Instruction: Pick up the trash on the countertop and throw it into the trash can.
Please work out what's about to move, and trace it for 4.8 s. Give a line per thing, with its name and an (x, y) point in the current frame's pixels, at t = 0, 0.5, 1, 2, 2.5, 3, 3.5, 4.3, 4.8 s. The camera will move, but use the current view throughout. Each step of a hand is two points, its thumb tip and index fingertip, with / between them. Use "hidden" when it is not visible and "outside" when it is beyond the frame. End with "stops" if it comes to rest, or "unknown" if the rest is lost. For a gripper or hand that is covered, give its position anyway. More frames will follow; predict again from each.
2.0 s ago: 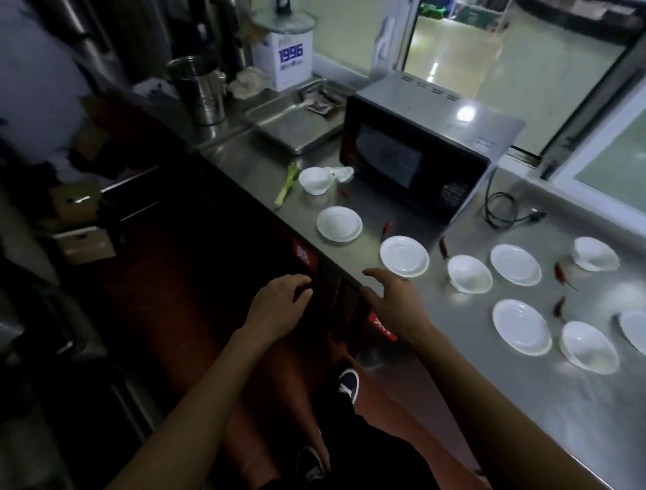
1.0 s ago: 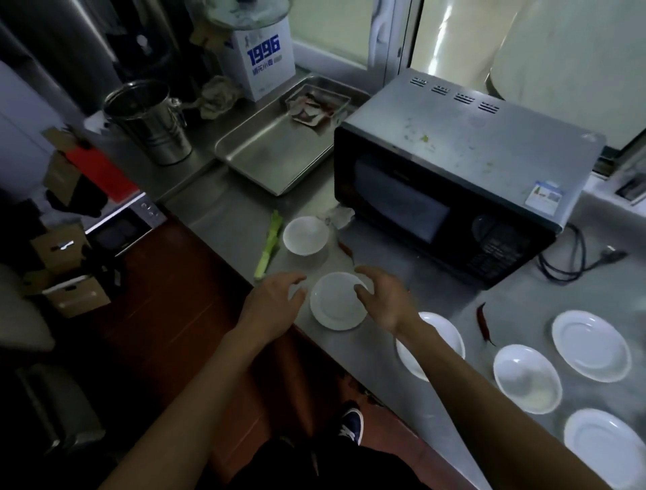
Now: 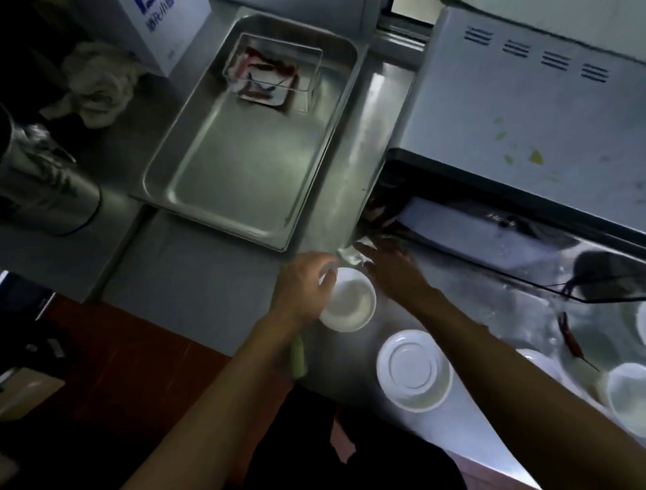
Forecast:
crumpled white tissue: (354, 253) (373, 264) (446, 330) outside outside outside outside outside outside
left hand: (332, 273)/(335, 263) (337, 265)/(342, 258) (408, 333)/(412, 320) outside outside outside outside outside outside
right hand: (367, 267)/(359, 247) (385, 272)/(386, 267) (474, 349)/(470, 338) outside outside outside outside outside outside

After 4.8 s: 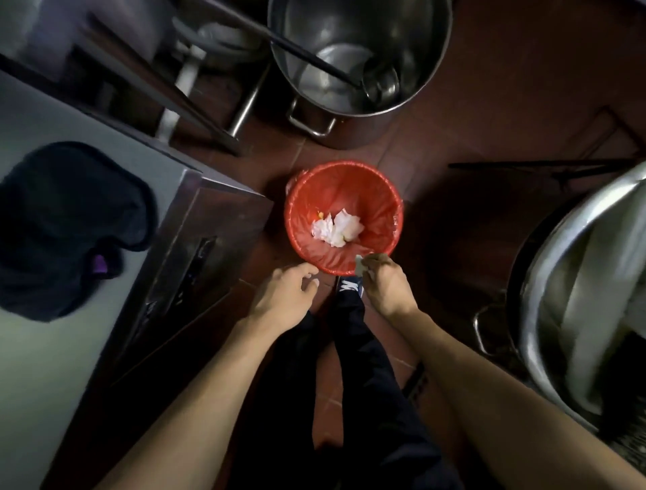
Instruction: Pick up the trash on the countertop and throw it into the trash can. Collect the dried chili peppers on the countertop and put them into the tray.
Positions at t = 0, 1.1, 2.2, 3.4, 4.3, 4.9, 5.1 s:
crumpled white tissue: (359, 265) (344, 227) hidden hidden hidden hidden hidden
left hand: (314, 279)/(319, 268) (317, 268)/(319, 256) outside outside outside outside outside
right hand: (368, 270)/(364, 268) (364, 257)/(360, 246) outside outside outside outside outside

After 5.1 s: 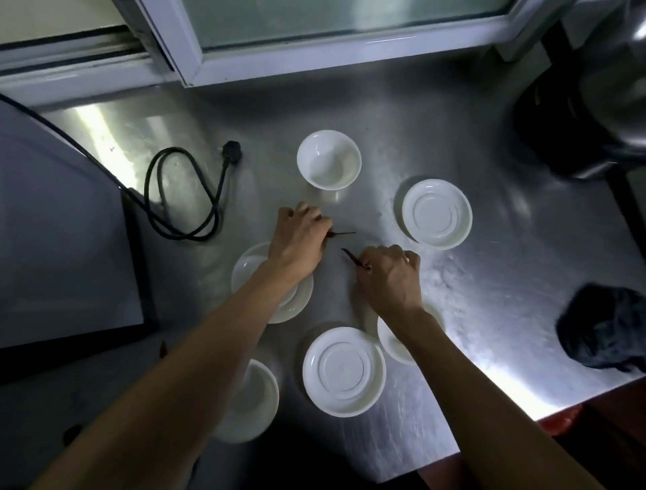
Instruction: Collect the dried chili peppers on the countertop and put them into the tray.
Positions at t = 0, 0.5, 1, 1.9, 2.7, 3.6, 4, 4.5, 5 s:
dried red chili pepper: (331, 233) (317, 264) (225, 379) outside outside outside outside outside outside
dried red chili pepper: (355, 260) (367, 264) (288, 341) outside outside outside outside outside outside
left hand: (317, 240)/(321, 234) (315, 273)/(316, 271) (222, 402)/(226, 382) outside outside outside outside outside outside
right hand: (365, 267)/(370, 274) (379, 279)/(377, 275) (307, 354)/(302, 348) outside outside outside outside outside outside

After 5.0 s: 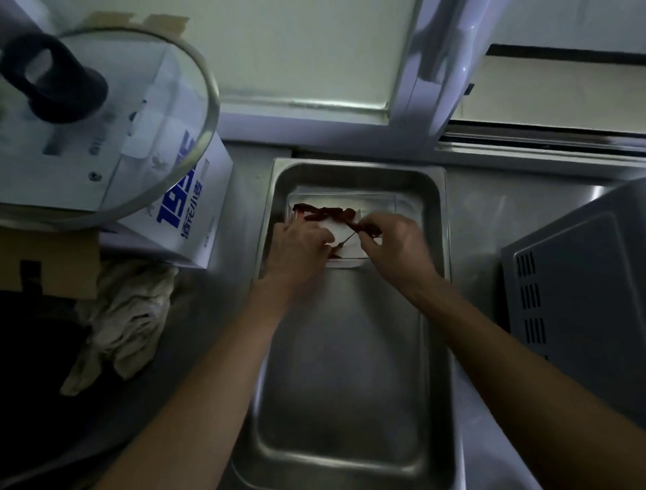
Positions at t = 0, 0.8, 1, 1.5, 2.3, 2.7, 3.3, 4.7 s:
dried red chili pepper: (363, 228) (327, 242) (327, 242) (327, 242) hidden hidden hidden hidden
left hand: (328, 244)/(332, 239) (314, 263)/(317, 253) (328, 290)/(330, 276) (472, 468)/(470, 441) outside outside outside outside
right hand: (361, 234)/(357, 227) (356, 243)/(350, 234) (391, 292)/(387, 277) outside/(540, 489) outside outside outside outside

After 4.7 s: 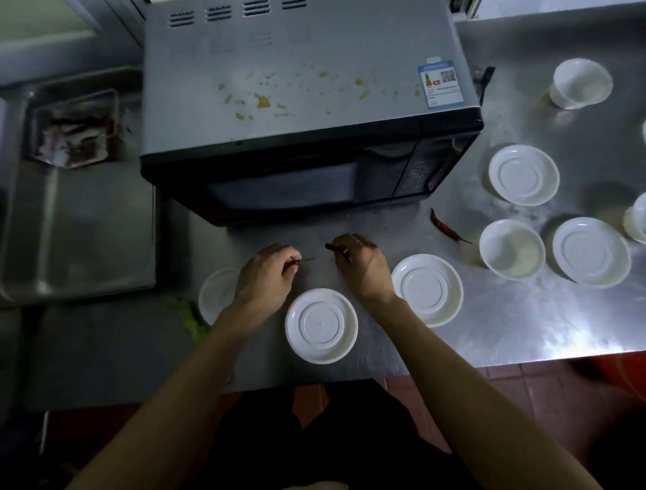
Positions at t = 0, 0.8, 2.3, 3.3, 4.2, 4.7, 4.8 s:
dried red chili pepper: (292, 263) (86, 250) (58, 139) hidden hidden hidden hidden
dried red chili pepper: (336, 249) (164, 251) (98, 131) hidden hidden hidden hidden
left hand: (294, 264)/(298, 258) (90, 255)/(94, 248) (47, 140)/(53, 141) (62, 222)/(71, 212) (286, 359)/(295, 339) (424, 405)/(433, 389) (435, 390)/(442, 376)
right hand: (341, 255)/(335, 246) (142, 255)/(132, 251) (77, 124)/(69, 124) (97, 224)/(111, 210) (357, 388)/(365, 363) (501, 478)/(501, 449) (509, 467)/(509, 439)

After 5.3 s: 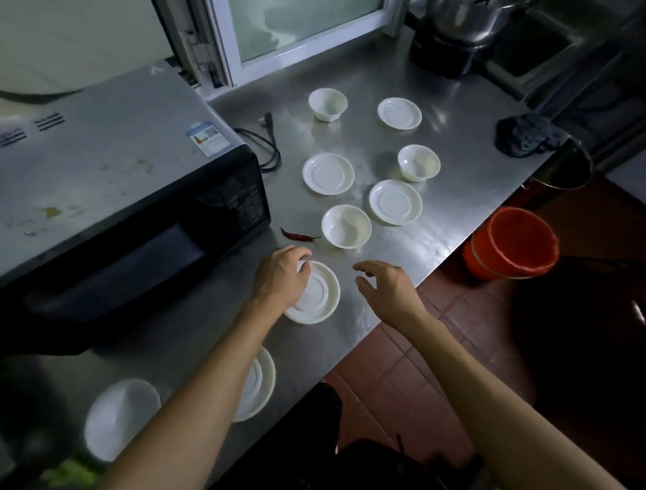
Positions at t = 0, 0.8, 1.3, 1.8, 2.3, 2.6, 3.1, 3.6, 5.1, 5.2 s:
long dried red chili pepper: (298, 236) (303, 238) (298, 244) (251, 313) (139, 468) outside outside outside hidden hidden
left hand: (305, 264)/(307, 257) (293, 246)/(295, 246) (298, 248)/(296, 248) (249, 321)/(251, 314) (134, 486)/(137, 471) outside outside outside outside outside
right hand: (360, 278)/(355, 267) (351, 246)/(345, 237) (347, 239)/(337, 232) (296, 290)/(283, 287) (190, 416)/(174, 411) outside outside outside outside outside

